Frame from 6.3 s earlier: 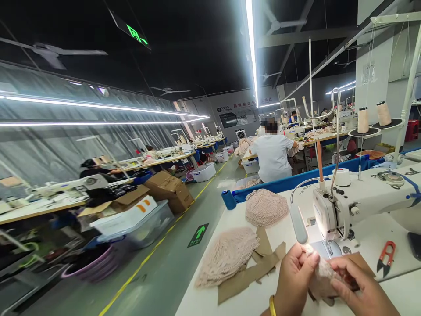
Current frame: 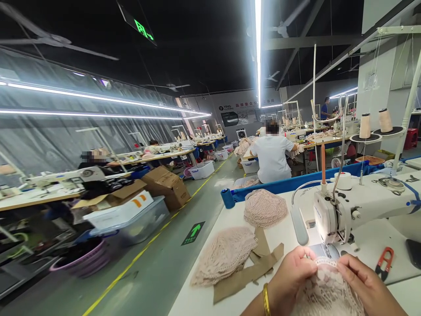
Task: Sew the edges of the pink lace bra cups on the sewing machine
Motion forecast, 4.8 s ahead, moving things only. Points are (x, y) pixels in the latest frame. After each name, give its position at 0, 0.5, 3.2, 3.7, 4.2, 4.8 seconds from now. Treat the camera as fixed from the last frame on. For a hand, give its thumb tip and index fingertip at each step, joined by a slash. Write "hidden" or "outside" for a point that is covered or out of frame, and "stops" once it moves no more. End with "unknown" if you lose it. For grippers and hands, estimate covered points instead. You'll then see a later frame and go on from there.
left hand: (320, 269)/(314, 262) (322, 270)/(320, 258) (320, 270)/(319, 253) stops
right hand: (338, 263)/(337, 280) (339, 263)/(334, 272) unknown

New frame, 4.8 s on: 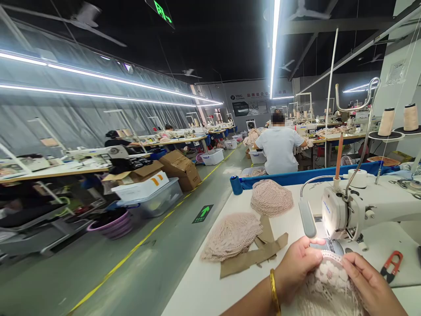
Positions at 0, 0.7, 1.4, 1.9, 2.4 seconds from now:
pink lace bra cup: (330, 284) (331, 285) (329, 269) (328, 265) (327, 261)
left hand: (324, 260)/(324, 246) (331, 267)/(324, 248) (327, 259)/(317, 245) unknown
right hand: (343, 261)/(339, 268) (344, 259)/(340, 267) (344, 256)/(341, 268) outside (394, 250)/(389, 240)

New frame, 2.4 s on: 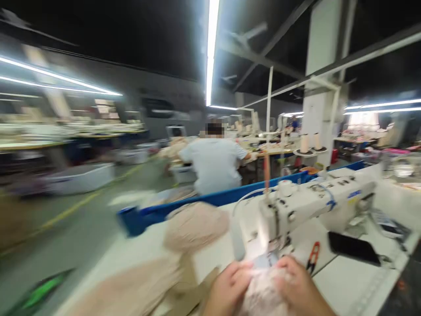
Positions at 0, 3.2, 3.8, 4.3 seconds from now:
pink lace bra cup: (263, 294) outside (281, 312) (282, 312)
left hand: (256, 266)/(253, 263) outside (273, 299)/(272, 304) (272, 305)/(271, 311)
right hand: (315, 251)/(313, 242) outside (277, 292)/(280, 301) (277, 294)/(277, 304)

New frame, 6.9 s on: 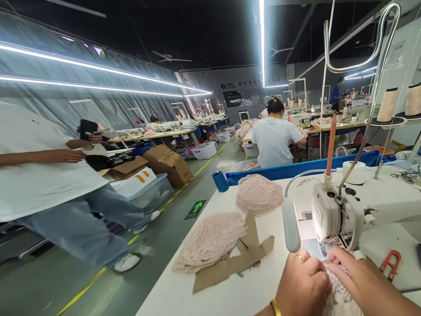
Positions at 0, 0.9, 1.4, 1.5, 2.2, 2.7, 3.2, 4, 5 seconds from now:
pink lace bra cup: (338, 294) (337, 286) (338, 285) (338, 286) (337, 278) (346, 276) (346, 275) (335, 267) (334, 263)
left hand: (327, 276)/(324, 284) (328, 274)/(325, 271) (326, 266)/(326, 265) (327, 267)/(326, 265) (323, 270)/(326, 265) (330, 275)/(322, 268) (326, 266)/(320, 270) (328, 281)/(323, 283) (328, 283)/(328, 283)
right hand: (335, 265)/(331, 269) (342, 269)/(327, 263) (345, 263)/(326, 256) (346, 261)/(328, 254) (336, 303)/(332, 277) (340, 253)/(331, 251) (342, 254)/(335, 256) (343, 292)/(344, 287) (342, 285)/(341, 279)

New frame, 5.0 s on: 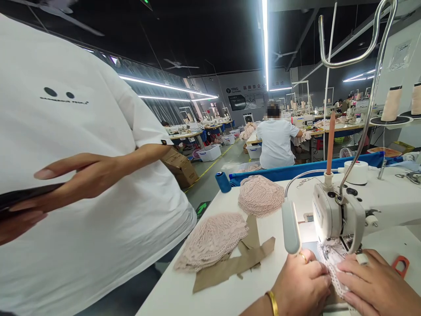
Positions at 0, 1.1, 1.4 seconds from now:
pink lace bra cup: (337, 268) (337, 260) (317, 245)
left hand: (330, 289)/(330, 288) (313, 245)/(320, 243) unknown
right hand: (345, 291)/(345, 284) (344, 280)/(333, 265) (347, 284)/(337, 267)

